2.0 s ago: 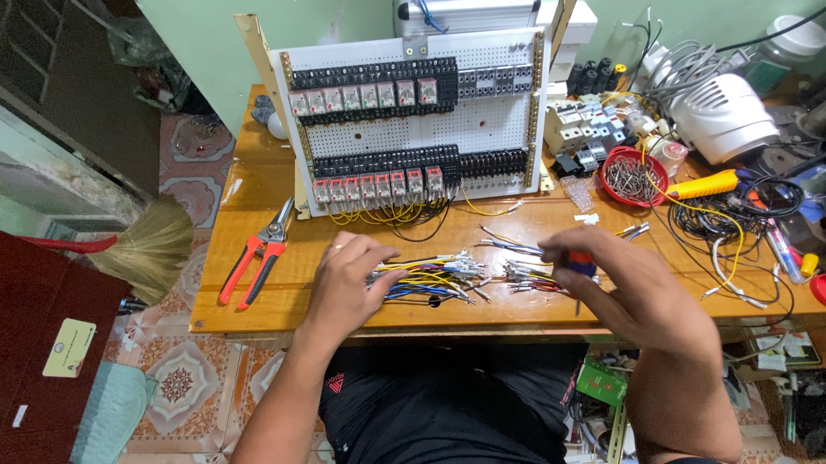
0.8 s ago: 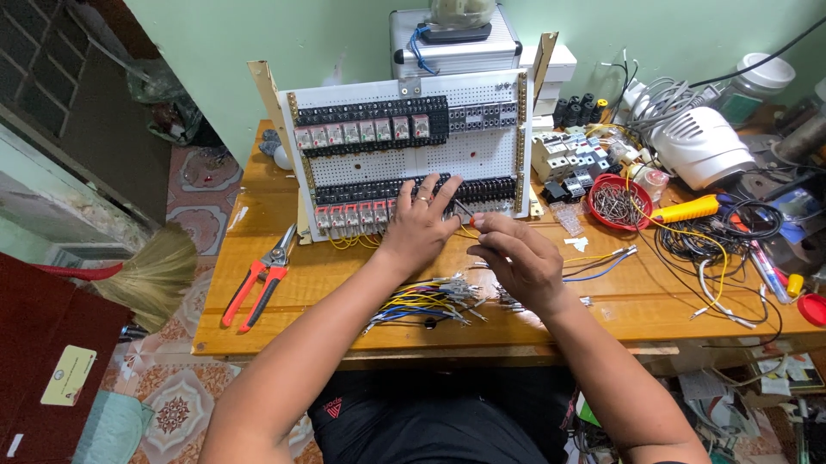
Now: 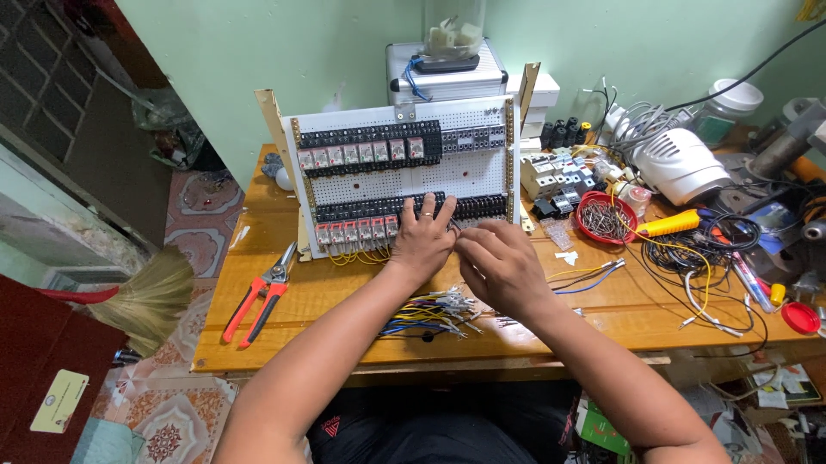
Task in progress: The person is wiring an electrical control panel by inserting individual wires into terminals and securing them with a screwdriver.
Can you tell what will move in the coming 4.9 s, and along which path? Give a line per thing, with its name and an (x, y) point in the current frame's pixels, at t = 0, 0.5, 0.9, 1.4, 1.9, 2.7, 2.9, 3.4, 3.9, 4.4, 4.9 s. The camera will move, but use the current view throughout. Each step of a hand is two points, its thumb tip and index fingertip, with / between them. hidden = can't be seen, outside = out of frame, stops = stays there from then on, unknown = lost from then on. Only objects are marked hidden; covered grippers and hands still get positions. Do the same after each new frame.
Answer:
orange and blue screwdriver: (474, 243) (475, 249) (476, 253) (470, 244) (471, 241) (468, 250) (465, 247) (489, 258) (520, 327) (515, 346) (557, 340)
yellow wire with white ends: hidden hidden hidden hidden hidden hidden hidden (462, 249) (510, 310) (514, 348) (501, 351)
left hand: (455, 232)/(448, 233) (451, 234)/(445, 234) (457, 246)/(449, 242) (456, 247)/(450, 245) (449, 253)/(447, 241) (453, 251)/(445, 242) (451, 252)/(443, 240) (459, 248)/(451, 241) (486, 312)/(478, 311) (478, 345)/(471, 355) (489, 371)/(479, 381)
right hand: (453, 250)/(454, 245) (453, 261)/(446, 250) (446, 260)/(443, 243) (468, 265)/(470, 230) (486, 254)/(468, 236) (474, 261)/(461, 242) (460, 266)/(464, 245) (499, 283)/(500, 254) (490, 330)/(492, 306) (479, 335)/(477, 330) (516, 324)/(521, 321)

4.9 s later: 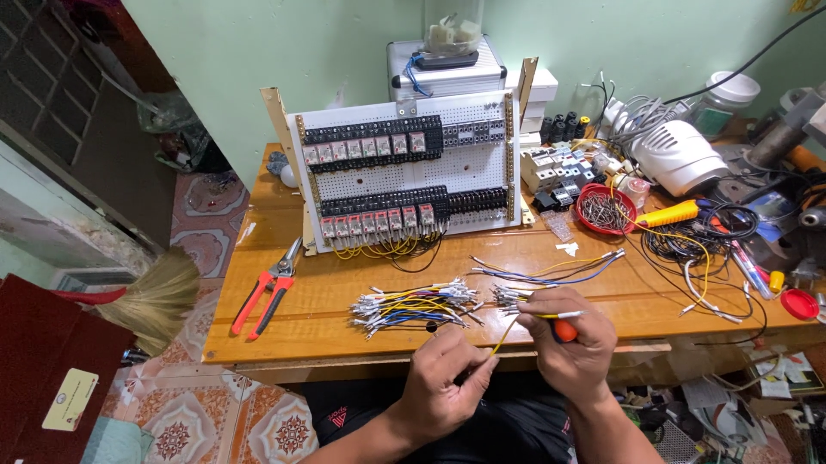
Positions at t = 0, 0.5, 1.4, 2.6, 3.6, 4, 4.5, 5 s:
orange and blue screwdriver: (560, 327) (565, 319) (504, 302) (493, 290) (527, 258) (465, 236) (463, 247) (462, 257)
yellow wire with white ends: (506, 331) (506, 333) (431, 298) hidden hidden hidden hidden hidden
left hand: (495, 358)/(484, 368) (494, 361)/(485, 370) (404, 303)/(398, 300) (391, 317)/(388, 301) (449, 269)/(437, 244) (462, 271)/(443, 240) (455, 261)/(444, 249) (445, 262)/(442, 266)
right hand: (520, 313)/(525, 309) (524, 301)/(531, 297) (478, 303)/(477, 297) (473, 300)/(463, 279) (503, 269)/(501, 257) (471, 256)/(467, 255) (464, 261)/(457, 258) (457, 267)/(444, 258)

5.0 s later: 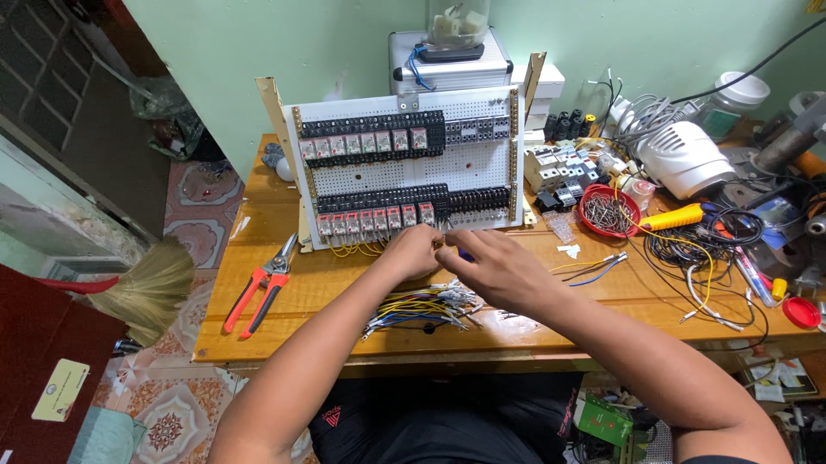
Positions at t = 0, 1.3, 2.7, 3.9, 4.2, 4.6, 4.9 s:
short yellow jumper wire: hidden (429, 241) (428, 240) (429, 243) (429, 243) (429, 243) (443, 252)
left hand: (444, 258)/(441, 261) (412, 265)/(419, 264) (415, 272)/(420, 268) (415, 272)/(419, 272) (415, 271)/(419, 270) (421, 274)/(423, 270) (443, 264)/(435, 237)
right hand: (457, 264)/(444, 254) (469, 273)/(479, 237) (475, 270)/(467, 246) stops

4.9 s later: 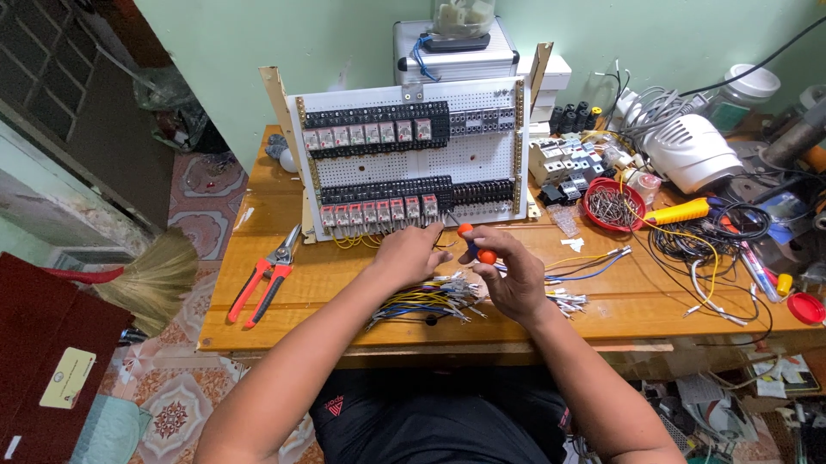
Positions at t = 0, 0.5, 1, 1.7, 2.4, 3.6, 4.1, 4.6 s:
orange and blue screwdriver: (474, 242) (468, 243) (460, 232) (462, 233) (464, 234) (460, 234) (463, 232) hidden
left hand: (447, 257)/(439, 230) (463, 266)/(445, 227) (451, 267)/(441, 223) (459, 256)/(445, 218) (463, 261)/(445, 219) (456, 265)/(447, 215) (465, 253)/(448, 220) (461, 262)/(445, 213)
right hand: (473, 264)/(476, 241) (469, 267)/(464, 253) (452, 257)/(450, 252) (457, 253)/(453, 248) (472, 249)/(462, 242) (460, 244)/(450, 234) (458, 250)/(451, 236) (461, 242)/(453, 233)

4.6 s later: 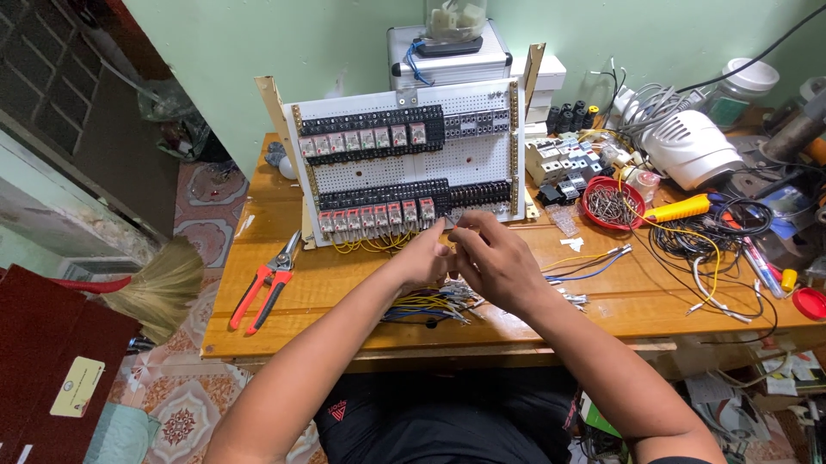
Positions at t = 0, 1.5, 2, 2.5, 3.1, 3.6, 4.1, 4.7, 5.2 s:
left hand: (460, 264)/(444, 216) (446, 276)/(430, 231) (434, 259)/(429, 229) (431, 261)/(431, 240) stops
right hand: (459, 244)/(450, 236) (461, 246)/(456, 241) (461, 246)/(454, 236) (459, 248)/(448, 241) (451, 275)/(460, 241) (474, 258)/(454, 243) (464, 261)/(467, 238) (459, 271)/(462, 237) (468, 263)/(454, 242)

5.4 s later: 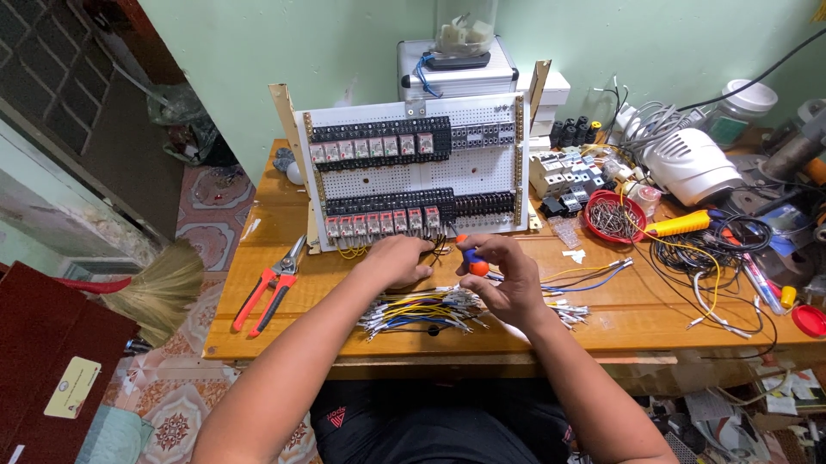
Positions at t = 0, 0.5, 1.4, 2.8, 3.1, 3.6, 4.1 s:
left hand: (431, 271)/(432, 248) (430, 272)/(432, 249) (430, 271)/(432, 248) (431, 270)/(434, 248) (430, 270)/(433, 249) (441, 256)/(432, 257) (438, 257)/(430, 258)
right hand: (459, 279)/(475, 251) (466, 280)/(468, 248) (472, 273)/(464, 251) (475, 277)/(474, 258) (474, 282)/(472, 263) (454, 277)/(457, 268) (452, 269)/(440, 261)

